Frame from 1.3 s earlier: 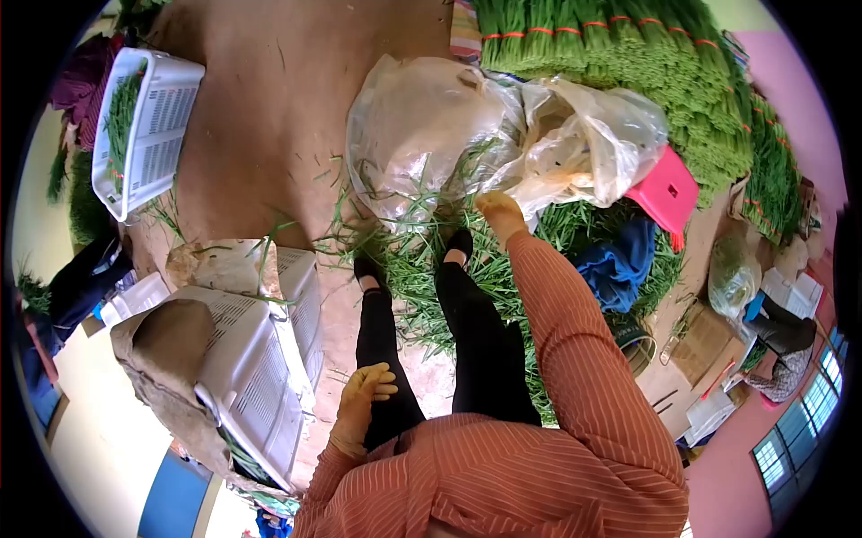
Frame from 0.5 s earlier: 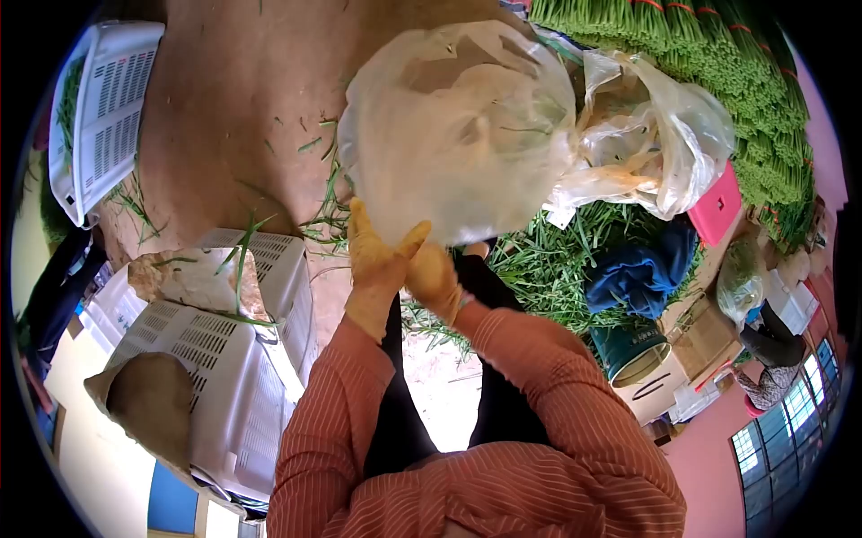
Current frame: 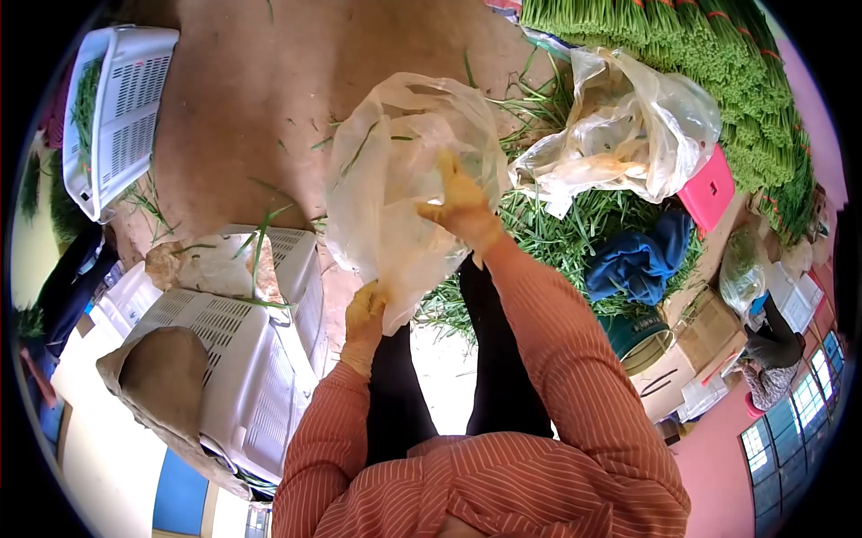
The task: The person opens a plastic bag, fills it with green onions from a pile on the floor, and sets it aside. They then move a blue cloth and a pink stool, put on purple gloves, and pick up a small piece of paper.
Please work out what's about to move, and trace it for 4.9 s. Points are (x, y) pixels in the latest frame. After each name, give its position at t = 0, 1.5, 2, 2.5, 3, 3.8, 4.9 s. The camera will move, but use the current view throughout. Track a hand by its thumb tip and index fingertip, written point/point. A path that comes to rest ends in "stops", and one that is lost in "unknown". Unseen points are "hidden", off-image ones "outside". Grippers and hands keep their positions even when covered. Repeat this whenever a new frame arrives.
large clear plastic bag: (411, 186) (405, 333) (505, 346) (467, 427) (461, 460) (464, 463) (525, 472)
left hand: (383, 295)/(380, 282) outside (368, 515)/(370, 505) (427, 530)/(431, 518) outside/(451, 531) (432, 526)/(426, 517) (492, 530)/(495, 529)
right hand: (427, 195)/(440, 173) (601, 410)/(606, 393) (482, 478)/(484, 477) (531, 495)/(526, 493) (534, 508)/(526, 507) (523, 505)/(517, 501) (562, 500)/(566, 504)

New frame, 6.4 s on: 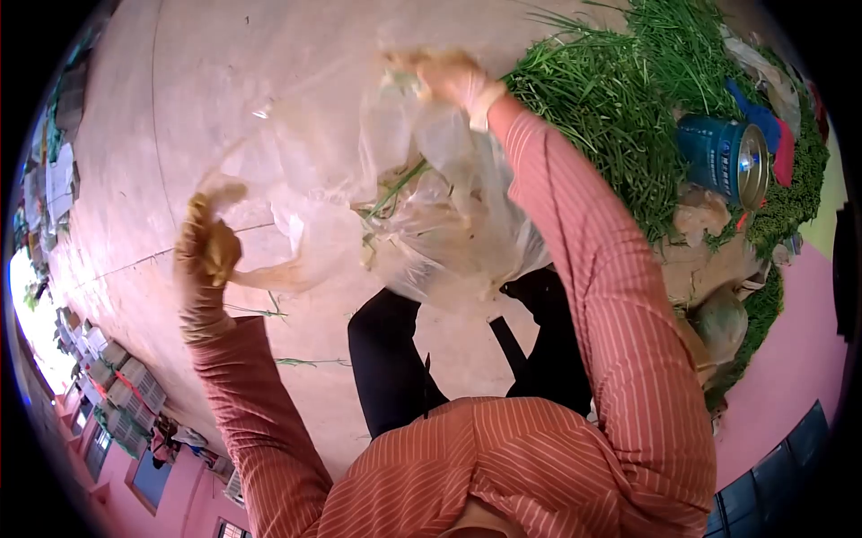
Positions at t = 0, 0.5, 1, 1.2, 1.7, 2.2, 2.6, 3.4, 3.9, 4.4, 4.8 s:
large clear plastic bag: (397, 195) (453, 137) (505, 89) (532, 103) (546, 100) (543, 107) (511, 96) (531, 100) (543, 102) (528, 103) (482, 97)
heap of green onion leaves: (599, 121) (599, 121) (599, 121) (599, 121) (599, 121) (618, 177) (562, 167) (616, 159) (595, 149) (581, 156) (525, 144)

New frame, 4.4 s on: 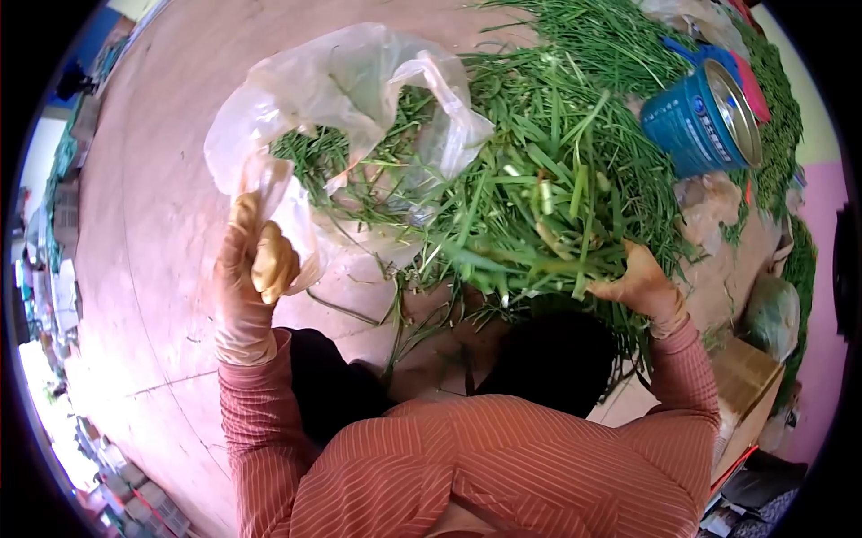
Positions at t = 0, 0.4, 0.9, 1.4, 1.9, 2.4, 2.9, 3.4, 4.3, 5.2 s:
large clear plastic bag: (343, 134) (309, 152) (307, 132) (341, 105) (348, 103) (322, 119) (300, 137) (301, 118) (297, 126) (293, 126)
heap of green onion leaves: (532, 202) (457, 216) (516, 174) (516, 174) (511, 185) (502, 190) (435, 209) (451, 200) (439, 207) (451, 211)
left hand: (231, 214)/(270, 178) (296, 321)/(313, 355) (219, 286)/(250, 261) (293, 226)/(316, 201) (307, 223)/(335, 200) (276, 234)/(311, 236) (319, 343)/(328, 386) (259, 263)/(285, 236) (255, 254)/(254, 224) (231, 290)/(236, 258)
right hand: (593, 286)/(594, 239) (353, 198)/(363, 193) (372, 191)/(369, 142) (594, 173)/(630, 131) (607, 175)/(631, 156) (563, 262)/(556, 231) (279, 142)/(272, 140) (507, 193)/(548, 167) (472, 257)/(465, 229) (371, 191)/(373, 154)

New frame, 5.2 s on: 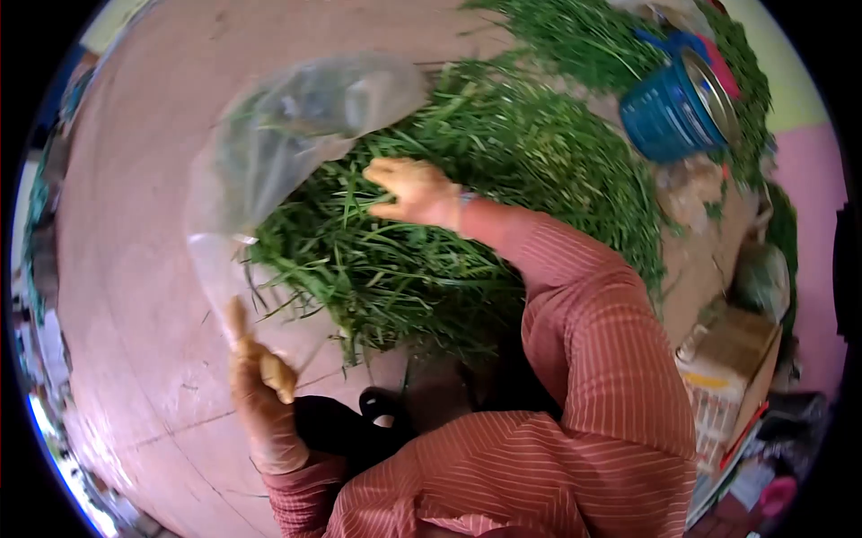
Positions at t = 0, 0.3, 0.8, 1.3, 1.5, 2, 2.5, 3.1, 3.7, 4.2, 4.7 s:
large clear plastic bag: (276, 148) (293, 133) (304, 120) (296, 126) (294, 126) (266, 157) (280, 144) (288, 150) stops
heap of green onion leaves: (431, 229) (431, 229) (457, 220) (476, 212) (503, 221) (383, 247) (407, 233) (459, 208) (476, 216) (486, 212) (459, 222)
left hand: (244, 346)/(239, 305) (243, 329)/(251, 312) (284, 290)/(291, 293) (286, 293)/(288, 286) (270, 302)/(274, 280) (276, 333)/(277, 285) (267, 344)/(266, 303) (391, 295)/(399, 296) (491, 266)/(502, 269) (522, 287)/(517, 272) (446, 327)/(393, 296)
right hand: (376, 212)/(372, 172) (605, 195)/(637, 199) (589, 214)/(612, 210) (591, 219)/(587, 212) (601, 253)/(591, 236) (411, 292)/(397, 281) (347, 185)/(343, 146) (552, 166)/(537, 167) (531, 277)/(522, 274) (540, 253)/(519, 240) (523, 251)/(509, 250)

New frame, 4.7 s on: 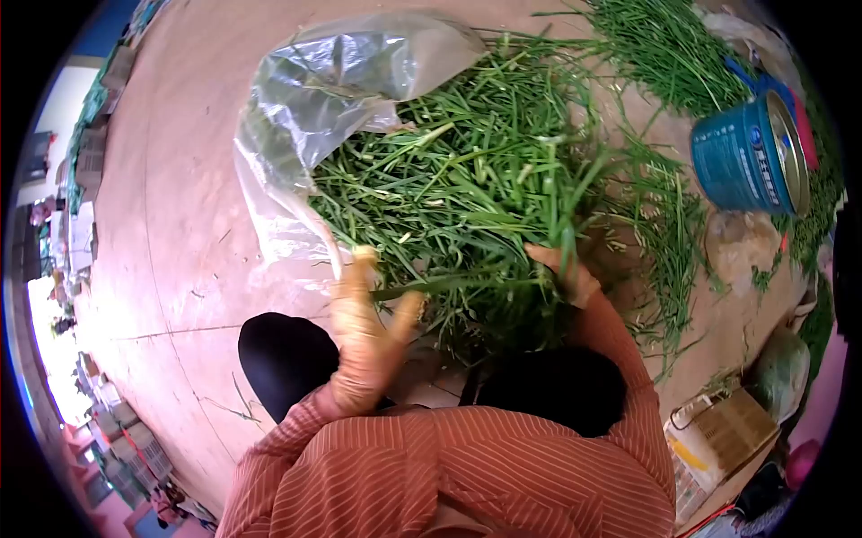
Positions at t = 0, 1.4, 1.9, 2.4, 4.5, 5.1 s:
large clear plastic bag: (323, 108) (287, 120) (320, 73) stops
heap of green onion leaves: (471, 202) (355, 143) (457, 184) (468, 194) (467, 160) (465, 185)
left hand: (415, 304)/(365, 258) (228, 348)/(256, 312) (185, 305)/(141, 284) (451, 307)/(461, 330) (508, 227)/(517, 222) (411, 237)/(339, 156)
right hand: (531, 251)/(519, 246) (259, 105)/(275, 79) (662, 270)/(672, 277) (590, 317)/(590, 335) (502, 238)/(540, 201) (565, 256)/(554, 249)

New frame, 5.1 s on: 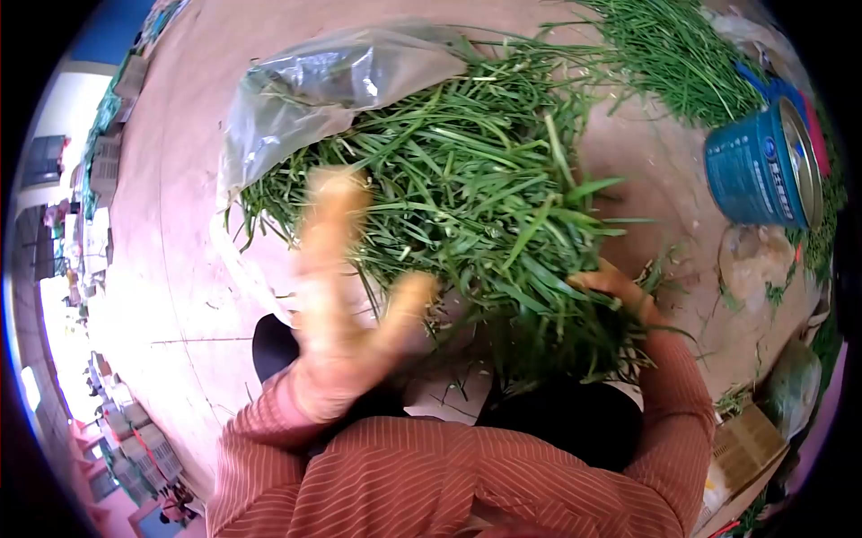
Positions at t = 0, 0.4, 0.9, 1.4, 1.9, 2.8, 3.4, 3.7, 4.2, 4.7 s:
large clear plastic bag: (310, 108) (298, 122) (282, 164) (294, 164) (288, 147) (252, 160) (287, 203) (287, 197) (304, 108) (292, 136)
heap of green onion leaves: (471, 208) (431, 197) (390, 145) (381, 143) (261, 90) (158, 161) (220, 213) (214, 203) (173, 89) (176, 88)
left hand: (406, 276)/(328, 198) (270, 269)/(266, 255) (263, 354)/(292, 329) (235, 332)/(247, 330) (108, 319)/(118, 348) (64, 295)/(79, 286) (96, 289)/(109, 301) (102, 308)/(118, 329) (68, 227)/(84, 237) (66, 193)/(76, 200)
right hand: (573, 282)/(562, 273) (525, 258)/(514, 238) (270, 157)/(284, 152) (314, 162)/(330, 157) (340, 81)/(367, 39) outside (477, 207)/(500, 208) (467, 155)/(464, 169) outside outside

